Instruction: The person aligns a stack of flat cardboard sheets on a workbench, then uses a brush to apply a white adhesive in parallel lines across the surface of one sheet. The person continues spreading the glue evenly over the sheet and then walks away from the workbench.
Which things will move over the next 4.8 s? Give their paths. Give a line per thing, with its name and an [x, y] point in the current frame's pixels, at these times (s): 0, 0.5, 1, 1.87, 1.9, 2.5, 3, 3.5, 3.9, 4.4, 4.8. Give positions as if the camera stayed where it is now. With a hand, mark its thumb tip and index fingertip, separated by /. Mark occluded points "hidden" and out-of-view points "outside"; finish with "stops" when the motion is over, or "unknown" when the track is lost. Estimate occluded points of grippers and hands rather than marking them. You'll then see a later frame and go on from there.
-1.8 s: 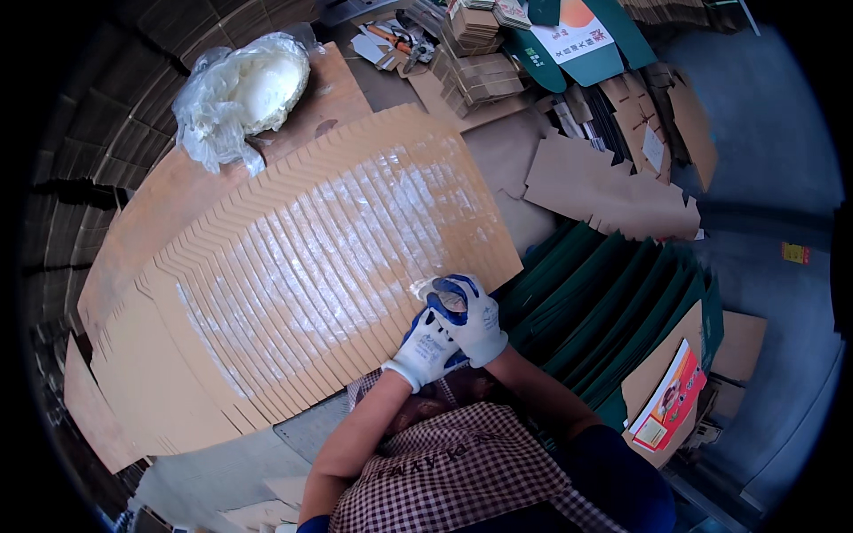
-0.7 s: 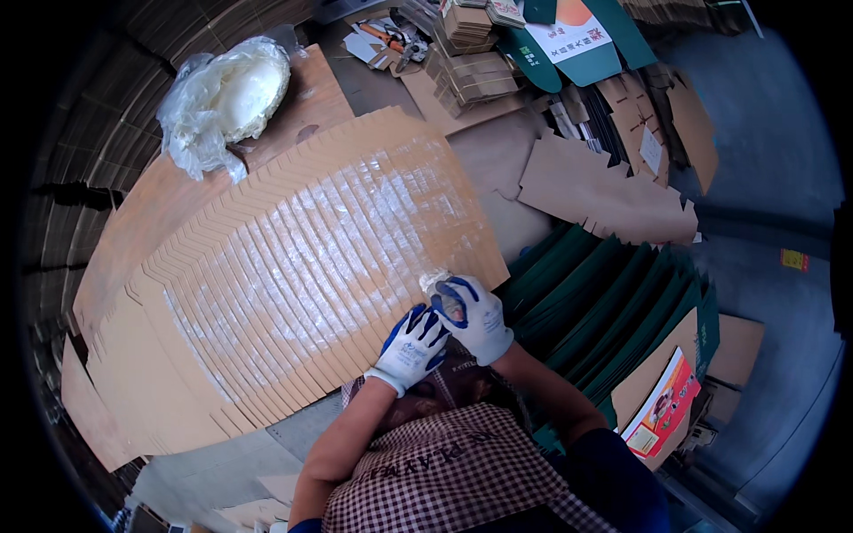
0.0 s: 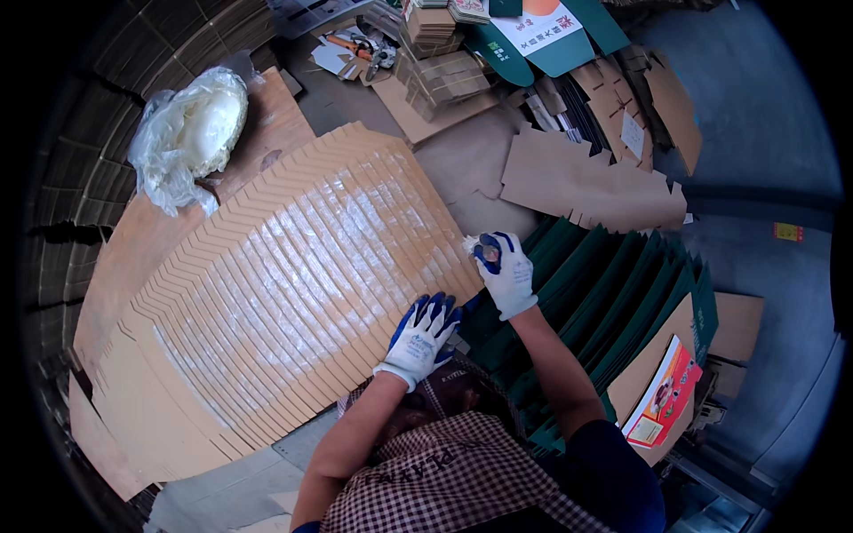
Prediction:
glue brush: [484, 251] [431, 284] [443, 299] [424, 238] [411, 252] [382, 206] [363, 217] [390, 177] [390, 151] [323, 188] [308, 192]
left hand: [454, 352]/[457, 311] [447, 350]/[445, 320] [452, 352]/[453, 317] [453, 353]/[455, 317] [452, 354]/[453, 319] [457, 348]/[460, 320] [456, 350]/[463, 317] [456, 345]/[467, 309] [457, 346]/[467, 310] [461, 344]/[467, 314] [464, 338]/[471, 311]
right hand: [473, 260]/[484, 238] [440, 320]/[430, 299] [461, 325]/[446, 307] [436, 265]/[420, 246] [429, 277]/[411, 259] [395, 250]/[376, 226] [382, 244]/[361, 223] [385, 179]/[401, 159] [384, 150]/[402, 134] [317, 194]/[331, 171] [304, 197]/[316, 179]

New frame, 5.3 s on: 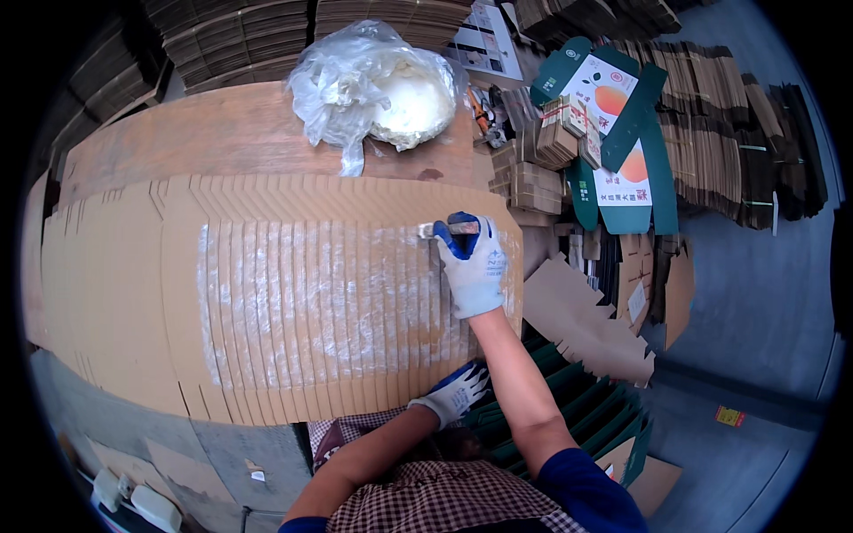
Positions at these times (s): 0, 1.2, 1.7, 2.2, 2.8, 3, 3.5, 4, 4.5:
glue brush: [446, 229] [476, 261] [453, 289] [461, 302] [472, 266] [496, 254] [427, 177] [345, 133] hidden
left hand: [472, 405]/[486, 386] [473, 407]/[489, 384] [479, 403]/[491, 384] [473, 402]/[487, 383] [464, 408]/[483, 383] [467, 409]/[488, 383] [486, 428]/[498, 404] [299, 454]/[298, 444] [277, 491]/[287, 488]
right hand: [440, 229]/[457, 224] [465, 267]/[483, 252] [452, 323]/[451, 299] [466, 335]/[463, 311] [476, 290]/[474, 269] [496, 272]/[498, 251] [425, 203]/[419, 178] [350, 128]/[345, 116] [161, 218]/[155, 198]

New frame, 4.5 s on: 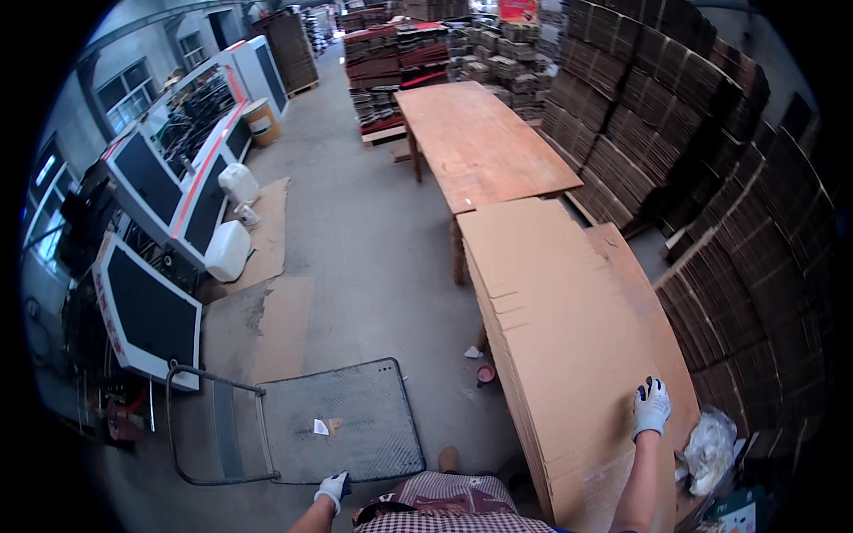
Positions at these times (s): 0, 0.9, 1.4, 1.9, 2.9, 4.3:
gray platform hand cart: [331, 422] [331, 422] [331, 422] [331, 422] [340, 430] [329, 293]
left hand: [347, 472]/[348, 479] [331, 391]/[331, 392] [299, 310]/[302, 316] [259, 297]/[267, 305] [199, 406]/[209, 406] [286, 217]/[290, 222]
right hand: [641, 391]/[649, 381] [423, 211]/[425, 207] [387, 207]/[390, 207] [383, 212]/[386, 216] [355, 203]/[361, 208] [378, 130]/[381, 132]

